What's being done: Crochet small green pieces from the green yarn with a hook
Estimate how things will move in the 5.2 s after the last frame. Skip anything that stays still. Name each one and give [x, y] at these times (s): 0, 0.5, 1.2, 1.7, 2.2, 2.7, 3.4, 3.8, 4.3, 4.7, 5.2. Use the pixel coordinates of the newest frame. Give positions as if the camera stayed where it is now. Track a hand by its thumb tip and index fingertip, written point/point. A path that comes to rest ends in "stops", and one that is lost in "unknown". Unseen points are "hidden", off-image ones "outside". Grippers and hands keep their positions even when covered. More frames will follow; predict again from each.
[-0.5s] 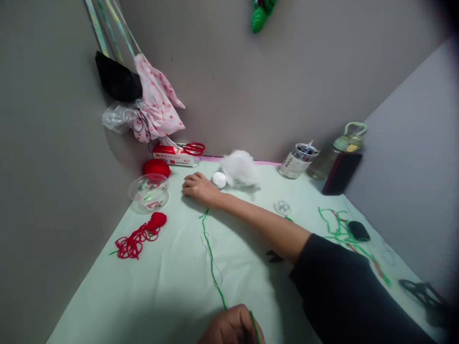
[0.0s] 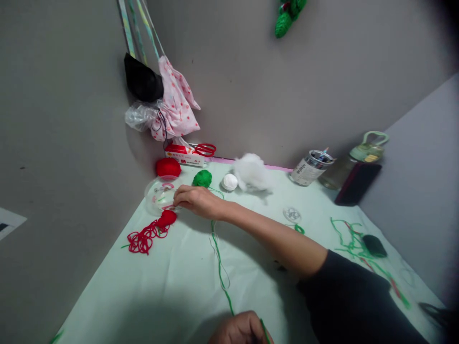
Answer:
right hand: [178, 204]/[173, 210] [188, 205]/[182, 210] [303, 207]/[292, 201] outside outside outside outside outside outside outside outside

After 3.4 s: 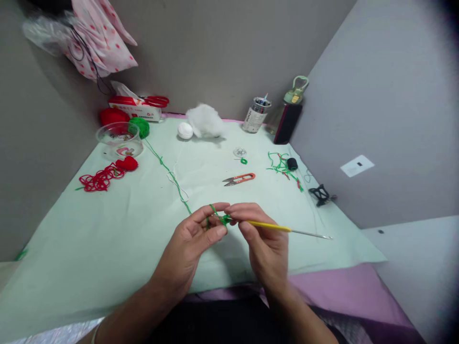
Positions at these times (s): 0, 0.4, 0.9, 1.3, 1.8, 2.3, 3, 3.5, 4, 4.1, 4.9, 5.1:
yellow-handled crochet hook: [275, 227] [252, 269] [271, 240] [245, 274] [274, 222] [272, 221] [244, 273] [258, 254] [274, 221] [272, 220] [268, 217] [270, 211]
small green crochet piece: [225, 220] [221, 220] [222, 224] [223, 224] [221, 229] [224, 225] [224, 226] [228, 226] stops
right hand: [241, 221]/[232, 217] [229, 233]/[219, 220] [233, 227]/[225, 221] [228, 236]/[215, 224] [249, 224]/[240, 221] [245, 219]/[236, 216] [223, 240]/[215, 226] [229, 230]/[218, 221] [246, 219]/[238, 216] [244, 220]/[236, 219] [248, 216]/[240, 215] [254, 211]/[243, 212]

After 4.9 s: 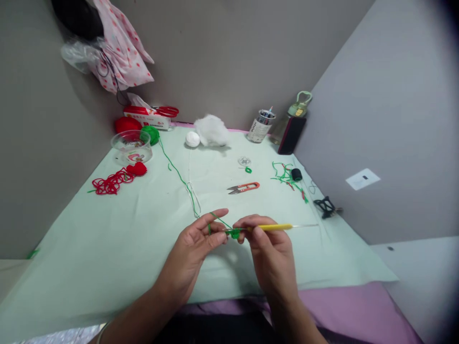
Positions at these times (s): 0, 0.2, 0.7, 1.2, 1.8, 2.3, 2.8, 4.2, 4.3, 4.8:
yellow-handled crochet hook: [274, 227] [276, 222] [282, 227] [289, 244] [283, 232] [280, 228] [284, 236] stops
right hand: [254, 225]/[246, 224] [260, 221]/[249, 221] [257, 227]/[247, 228] [254, 236]/[243, 232] [258, 229]/[248, 227] [259, 227]/[248, 225] [254, 231]/[242, 229] stops

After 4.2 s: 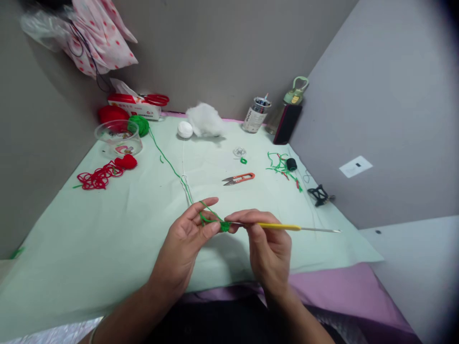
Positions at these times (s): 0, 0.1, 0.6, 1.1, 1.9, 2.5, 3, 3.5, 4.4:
yellow-handled crochet hook: [281, 226] [281, 226] [282, 225] [281, 225] [284, 232] [285, 234] [284, 239] [287, 242] [285, 230]
left hand: [225, 218]/[218, 199] [224, 217]/[219, 198] [225, 220]/[218, 198] [226, 222]/[219, 199] [223, 224]/[220, 211] [223, 225]/[222, 216] [224, 226]/[227, 223] [223, 227]/[224, 221] [228, 225]/[224, 208]
right hand: [250, 222]/[239, 220] [250, 221]/[239, 219] [250, 221]/[241, 221] [252, 221]/[241, 220] [250, 228]/[240, 225] [248, 228]/[238, 226] [247, 232]/[236, 227] [247, 233]/[238, 231] [253, 226]/[243, 224]

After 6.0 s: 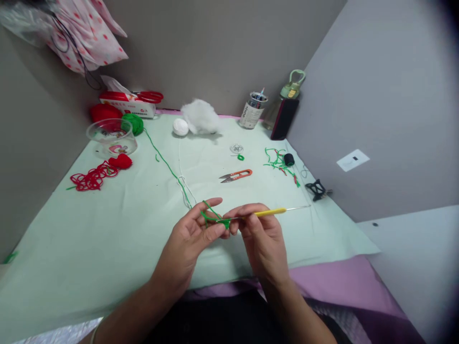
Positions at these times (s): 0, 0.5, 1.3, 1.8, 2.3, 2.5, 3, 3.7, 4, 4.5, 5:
yellow-handled crochet hook: [268, 213] [274, 215] [278, 240] [275, 223] [278, 233] [278, 222] [282, 225] [274, 224] [272, 216] [274, 213] [280, 217]
right hand: [249, 213]/[238, 215] [250, 215]/[240, 215] [242, 229]/[232, 224] [244, 219]/[235, 217] [246, 224]/[238, 220] [254, 218]/[245, 217] [252, 220]/[245, 219] [244, 218]/[237, 217] [252, 215]/[240, 214] [258, 211]/[247, 216] [258, 217]/[247, 221]

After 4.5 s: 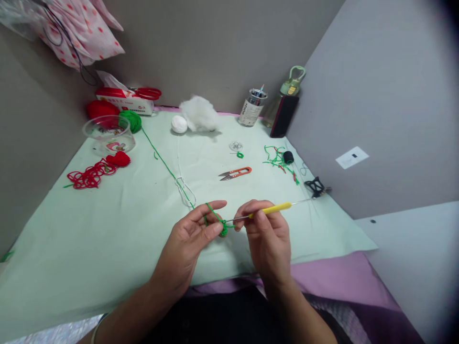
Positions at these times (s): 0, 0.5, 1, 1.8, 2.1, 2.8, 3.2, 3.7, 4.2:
yellow-handled crochet hook: [273, 209] [279, 213] [279, 214] [268, 245] [281, 219] [268, 216] [265, 247] [254, 256] [270, 226]
small green crochet piece: [223, 228] [222, 229] [222, 229] [228, 232] [221, 228] [223, 221] [223, 227] [224, 214] [228, 220]
left hand: [225, 219]/[226, 204] [223, 221]/[224, 207] [224, 221]/[225, 207] [231, 224]/[230, 204] [223, 221]/[227, 206] [230, 222]/[221, 193] [228, 213]/[227, 200] [231, 214]/[215, 190] [233, 219]/[218, 189]
right hand: [257, 208]/[246, 212] [257, 214]/[246, 218] [257, 214]/[245, 218] [233, 229]/[225, 222] [254, 215]/[246, 215] [241, 212]/[233, 209] [235, 226]/[226, 219] [228, 226]/[220, 209] [236, 215]/[227, 213]

